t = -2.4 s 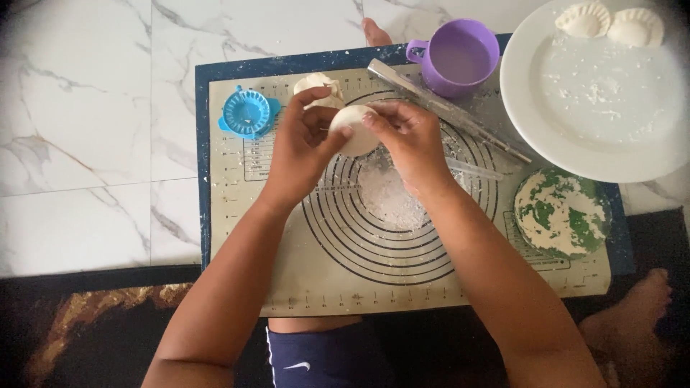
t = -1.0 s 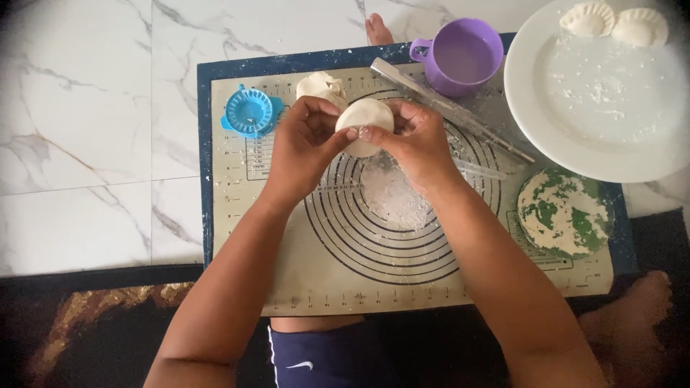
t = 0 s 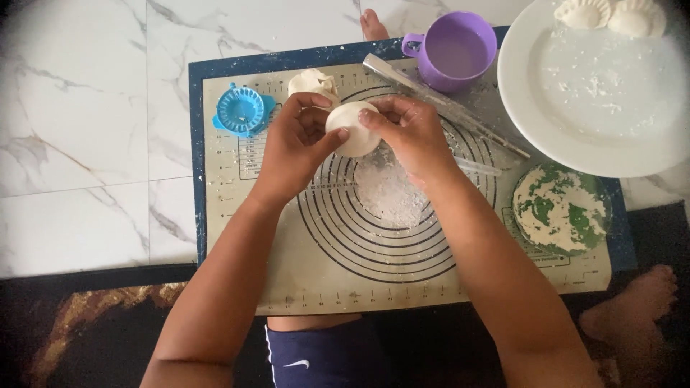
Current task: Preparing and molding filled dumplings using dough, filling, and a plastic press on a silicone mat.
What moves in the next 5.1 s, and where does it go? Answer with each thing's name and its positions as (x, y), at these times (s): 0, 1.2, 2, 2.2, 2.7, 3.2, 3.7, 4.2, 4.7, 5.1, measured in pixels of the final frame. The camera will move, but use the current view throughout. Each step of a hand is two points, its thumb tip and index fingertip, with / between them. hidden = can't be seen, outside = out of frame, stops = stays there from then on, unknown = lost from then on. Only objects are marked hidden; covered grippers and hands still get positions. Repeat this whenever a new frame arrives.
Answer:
white dough wrapper / dumpling: (354, 129) (352, 142) (355, 145) (358, 140) (356, 144) (363, 137) (364, 139) (366, 138) (360, 132) (357, 130)
left hand: (346, 134)/(330, 103) (352, 143)/(339, 108) (345, 137)/(331, 108) (347, 138)/(331, 103) (351, 141)/(335, 114) (356, 149)/(338, 103) (354, 143)/(342, 114) (355, 149)/(342, 109) (348, 137)/(333, 101) (349, 139)/(328, 94)
right hand: (356, 117)/(362, 108) (348, 125)/(351, 131) (347, 129)/(352, 135) (354, 122)/(357, 129) (348, 126)/(349, 122) (356, 116)/(357, 112) (351, 129)/(360, 112) (355, 129)/(362, 115) (353, 138)/(362, 115) (345, 131)/(357, 97)

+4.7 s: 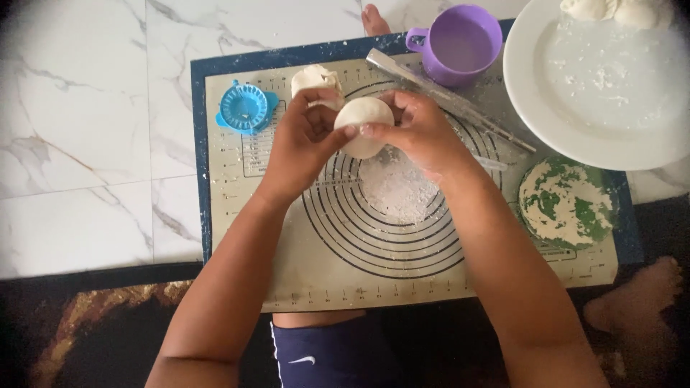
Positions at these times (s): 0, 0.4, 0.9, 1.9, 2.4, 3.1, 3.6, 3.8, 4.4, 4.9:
white dough wrapper / dumpling: (363, 127) (360, 125) (369, 120) (393, 107) (398, 106) (407, 92) (408, 97) (390, 129) (367, 165) (364, 144)
blue plastic dumpling press: (246, 108) (246, 108) (246, 108) (252, 112) (247, 100) (318, 129) (315, 94) (325, 104) (331, 101) (351, 123)
left hand: (352, 133)/(336, 96) (352, 134)/(331, 89) (351, 138)/(320, 78) (235, 96)/(216, 92) (228, 99)/(224, 88) (292, 109)/(297, 99) (306, 118)/(290, 98) (309, 113)/(293, 88) (324, 126)/(305, 100) (333, 128)/(329, 109)
right hand: (357, 134)/(366, 110) (349, 127)/(361, 91) (371, 121)/(380, 97) (396, 109)/(406, 72) (407, 94)/(410, 79) (430, 88)/(424, 62) (427, 93)/(424, 64) (394, 120)/(389, 87) (366, 167)/(348, 128) (368, 140)/(368, 117)

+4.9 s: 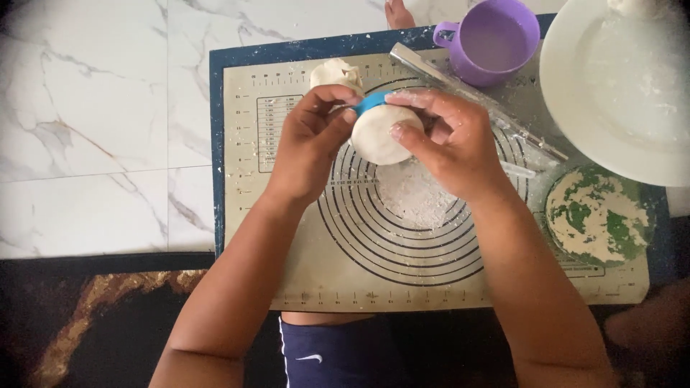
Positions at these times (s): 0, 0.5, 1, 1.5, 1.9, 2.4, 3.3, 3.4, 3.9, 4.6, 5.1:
white dough wrapper / dumpling: (386, 135) (385, 125) (388, 121) (363, 112) (375, 101) (390, 112) (392, 111) (392, 107) (377, 105) (375, 117) (373, 110)
blue plastic dumpling press: (372, 111) (379, 125) (387, 120) (365, 111) (373, 101) (382, 111) (380, 109) (380, 107) (368, 113) (363, 123) (358, 118)
left hand: (353, 116)/(350, 95) (343, 109)/(346, 92) (376, 126)/(358, 86) (358, 114)/(337, 85) (332, 111)/(332, 79) (347, 117)/(359, 106) (355, 124)/(357, 121) (360, 129)/(361, 126) (360, 134)/(348, 97) (367, 146)/(361, 107) (363, 141)/(353, 104)
right hand: (391, 131)/(391, 105) (388, 118)/(416, 56) (373, 133)/(387, 94) (383, 121)/(392, 80) (395, 114)/(401, 72) (395, 121)/(406, 74) (361, 143)/(404, 71) (368, 141)/(402, 72) (378, 144)/(380, 91) (369, 160)/(373, 116) (368, 151)/(372, 113)

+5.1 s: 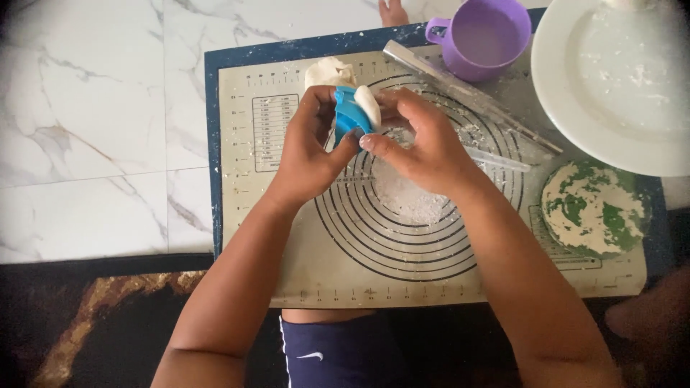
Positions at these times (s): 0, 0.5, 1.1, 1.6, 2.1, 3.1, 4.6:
white dough wrapper / dumpling: (367, 107) (369, 121) (320, 94) (342, 104) (343, 115) (350, 114) (298, 75)
blue plastic dumpling press: (351, 115) (354, 127) (309, 95) (331, 105) (337, 117) (345, 117) (296, 79)
small scrap of excess dough: hidden hidden (405, 89) (371, 162) stops
left hand: (358, 138)/(347, 102) (359, 147)/(353, 113) (302, 105)/(305, 80) (330, 122)/(326, 88) (341, 139)/(322, 109) (346, 134)/(332, 103) (285, 89)/(292, 64)
right hand: (362, 147)/(365, 110) (368, 139)/(377, 110) (414, 91)/(408, 80) (373, 128)/(379, 95) (367, 141)/(359, 108) (373, 130)/(372, 117) (381, 131)/(374, 119)

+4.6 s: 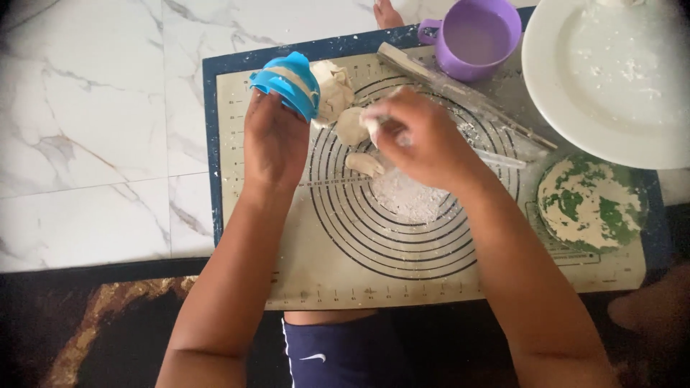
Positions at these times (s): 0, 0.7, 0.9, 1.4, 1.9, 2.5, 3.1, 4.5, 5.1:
white dough wrapper / dumpling: (289, 80) (286, 82) (285, 82) (288, 82) (280, 79) (277, 79) (275, 79) (284, 86) (324, 114)
blue plastic dumpling press: (287, 84) (283, 86) (282, 86) (284, 87) (276, 86) (275, 87) (272, 87) (280, 93) (323, 114)
small scrap of excess dough: (364, 164) (357, 164) (376, 129) (408, 115) (398, 113) (414, 109) (405, 102) (405, 139) (375, 159)
left hand: (277, 94)/(282, 69) (274, 96)/(276, 75) (272, 96)/(275, 71) (276, 97)/(277, 77) (269, 89)/(268, 73) (265, 93)/(265, 78) (261, 89)/(264, 75) (267, 91)/(274, 79) (309, 121)/(324, 89)
right hand: (373, 134)/(365, 122) (363, 169)/(360, 146) (384, 132)/(363, 108) (415, 72)/(406, 116) (426, 63)/(418, 119) (435, 55)/(413, 110) (416, 66)/(387, 78) (405, 83)/(404, 133) (373, 131)/(380, 127)

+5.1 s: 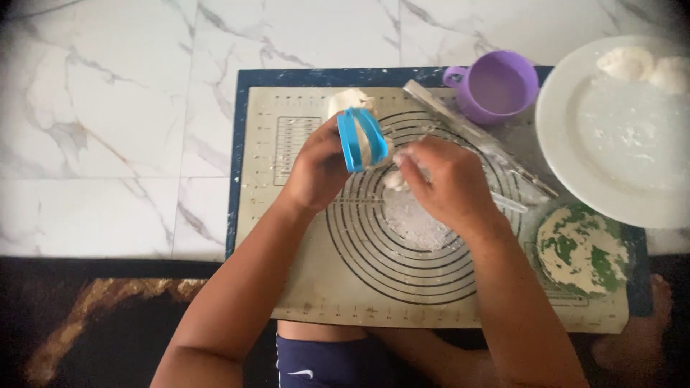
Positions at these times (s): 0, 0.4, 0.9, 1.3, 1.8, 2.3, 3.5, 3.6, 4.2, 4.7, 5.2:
white dough wrapper / dumpling: (362, 139) (387, 140) (394, 127) (401, 136) (412, 128) (413, 129) (423, 121) (421, 121) (399, 138) (387, 140) (383, 143)
blue plastic dumpling press: (361, 139) (389, 142) (397, 128) (392, 136) (397, 131) (397, 135) (298, 96) (296, 104) (296, 115) stops
left hand: (348, 143)/(365, 117) (369, 144)/(378, 117) (383, 157)/(377, 140) (353, 132)/(363, 127) (373, 146)/(374, 135) (384, 161)/(381, 146) (274, 95)/(276, 96) (267, 99)/(271, 99) (313, 108)/(320, 96) (377, 148)/(374, 128) (378, 149)/(380, 129)
right hand: (400, 159)/(405, 156) (389, 159)/(402, 138) (386, 149)/(406, 125) (414, 135)/(414, 119) (393, 137)/(427, 101) (402, 137)/(421, 107) (443, 104)/(429, 104) (431, 110)/(423, 106) (402, 140)/(403, 124) (390, 144)/(394, 130) (393, 143)/(393, 134)

